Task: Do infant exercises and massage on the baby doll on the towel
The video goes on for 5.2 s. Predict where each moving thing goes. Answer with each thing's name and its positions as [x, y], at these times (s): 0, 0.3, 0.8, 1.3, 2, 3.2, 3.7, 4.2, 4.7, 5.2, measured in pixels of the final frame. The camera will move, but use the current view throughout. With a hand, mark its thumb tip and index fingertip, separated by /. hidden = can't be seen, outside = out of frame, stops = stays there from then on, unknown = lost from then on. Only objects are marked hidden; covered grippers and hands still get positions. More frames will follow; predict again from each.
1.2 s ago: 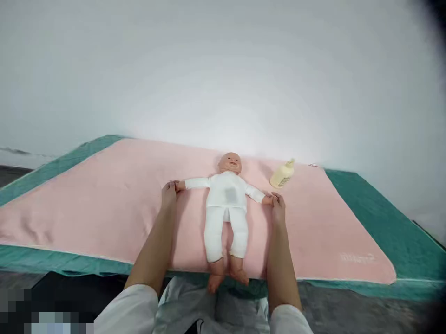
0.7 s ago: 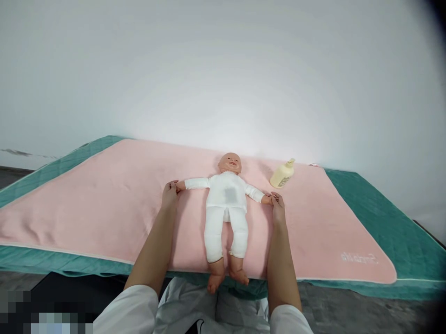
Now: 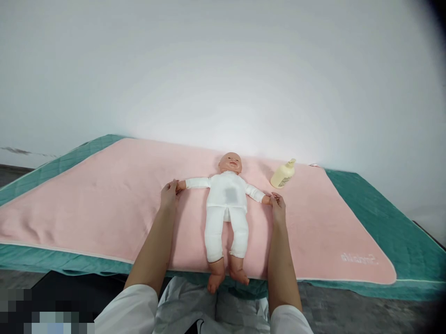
left hand: [175, 181]/[178, 182] [175, 181]/[178, 182] [173, 183]/[178, 182] [176, 181]/[179, 182] [176, 181]/[180, 182] [179, 180]/[178, 181] [185, 183]/[177, 180] unknown
right hand: [272, 196]/[272, 193] [274, 195]/[272, 193] [274, 196]/[272, 193] [271, 196]/[272, 192] [273, 195]/[271, 193] [272, 195]/[277, 193] [263, 199]/[277, 191] [273, 196]/[282, 195] [278, 193]/[280, 193] [270, 191]/[278, 187]

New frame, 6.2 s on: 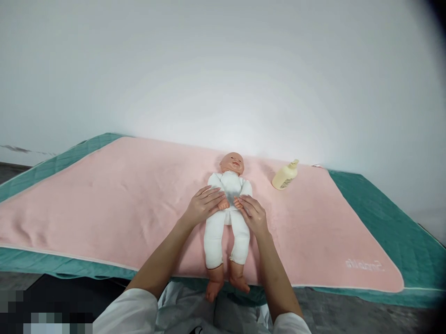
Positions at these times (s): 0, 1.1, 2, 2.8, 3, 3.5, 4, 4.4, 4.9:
left hand: [220, 205]/[226, 199] [223, 215]/[231, 206] [172, 177]/[176, 174] [173, 180]/[174, 178] [177, 176]/[171, 174] [220, 198]/[224, 191] [225, 209]/[234, 205] stops
right hand: [242, 207]/[237, 200] [236, 214]/[232, 205] [279, 195]/[280, 188] [284, 195]/[283, 195] [286, 193]/[287, 190] [247, 207]/[245, 198] [238, 213]/[233, 203] stops

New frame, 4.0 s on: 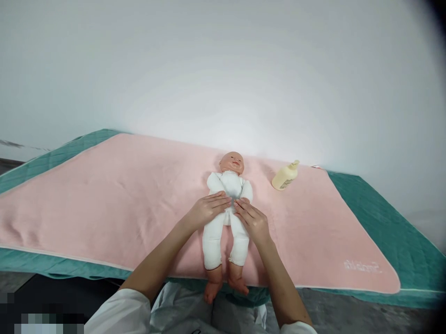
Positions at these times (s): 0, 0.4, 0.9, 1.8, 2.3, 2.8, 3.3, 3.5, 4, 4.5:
left hand: [225, 210]/[234, 205] [226, 209]/[234, 206] [226, 209]/[234, 206] [178, 175]/[176, 171] [171, 184]/[171, 182] [167, 177]/[175, 172] [219, 209]/[226, 190] [221, 208]/[229, 195] [224, 210]/[232, 197] [217, 200]/[221, 194]
right hand: [237, 213]/[233, 204] [235, 213]/[231, 204] [235, 213]/[230, 205] [287, 196]/[286, 193] [284, 198]/[282, 200] [278, 196]/[285, 191] [241, 211]/[237, 203] [239, 213]/[233, 208] [240, 214]/[233, 208] [249, 209]/[248, 199]

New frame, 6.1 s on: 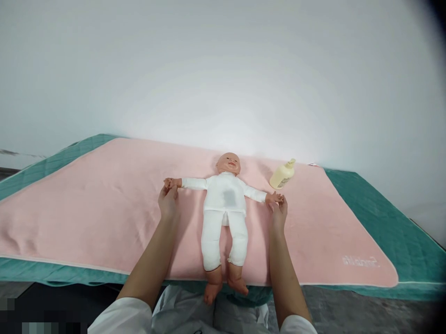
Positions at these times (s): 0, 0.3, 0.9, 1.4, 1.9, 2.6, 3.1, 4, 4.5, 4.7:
left hand: [179, 184]/[175, 183] [181, 182]/[176, 181] [218, 208]/[215, 195] [219, 215]/[227, 202] [221, 212]/[224, 198] [177, 181]/[181, 178] [169, 189]/[172, 187] [215, 205]/[214, 192] [221, 216]/[228, 202] [222, 216]/[228, 201]
right hand: [272, 199]/[279, 194] [275, 198]/[282, 194] [243, 213]/[240, 206] [239, 216]/[233, 209] [240, 215]/[237, 207] [277, 201]/[277, 195] [280, 201]/[278, 198] [251, 210]/[250, 203] [242, 217]/[239, 205] [241, 217]/[237, 205]

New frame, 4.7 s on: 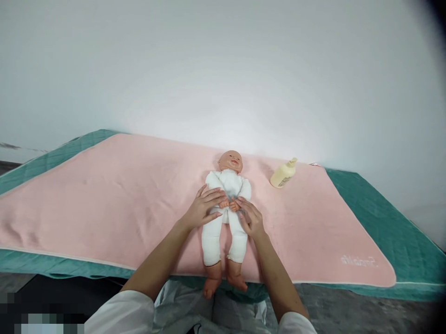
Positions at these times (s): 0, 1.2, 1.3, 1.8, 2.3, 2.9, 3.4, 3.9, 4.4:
left hand: [222, 214]/[229, 199] [177, 179]/[180, 175] [172, 180]/[174, 178] [171, 185]/[174, 184] [192, 184]/[185, 178] [220, 211]/[225, 195] [223, 214]/[229, 197] [214, 199]/[212, 186] [171, 178]/[174, 175]
right hand: [241, 215]/[237, 203] [279, 201]/[279, 197] [279, 201]/[280, 198] [279, 201]/[279, 198] [272, 200]/[278, 196] [241, 214]/[240, 206] [241, 213]/[235, 207] [256, 204]/[259, 196] [284, 200]/[281, 196]

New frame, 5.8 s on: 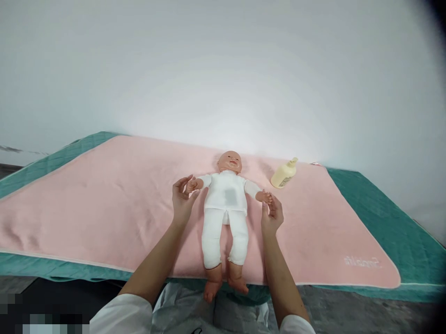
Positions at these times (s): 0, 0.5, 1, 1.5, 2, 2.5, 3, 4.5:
left hand: [200, 190]/[187, 179] [221, 216]/[217, 190] [222, 214]/[226, 196] [222, 212]/[226, 196] [222, 210]/[223, 193] [195, 187]/[195, 179] [168, 186]/[173, 184] unknown
right hand: [265, 203]/[271, 194] [243, 214]/[241, 205] [241, 216]/[236, 207] [240, 216]/[234, 208] [238, 215]/[237, 205] [270, 201]/[274, 194] [278, 200]/[279, 196] [276, 192]/[284, 194]

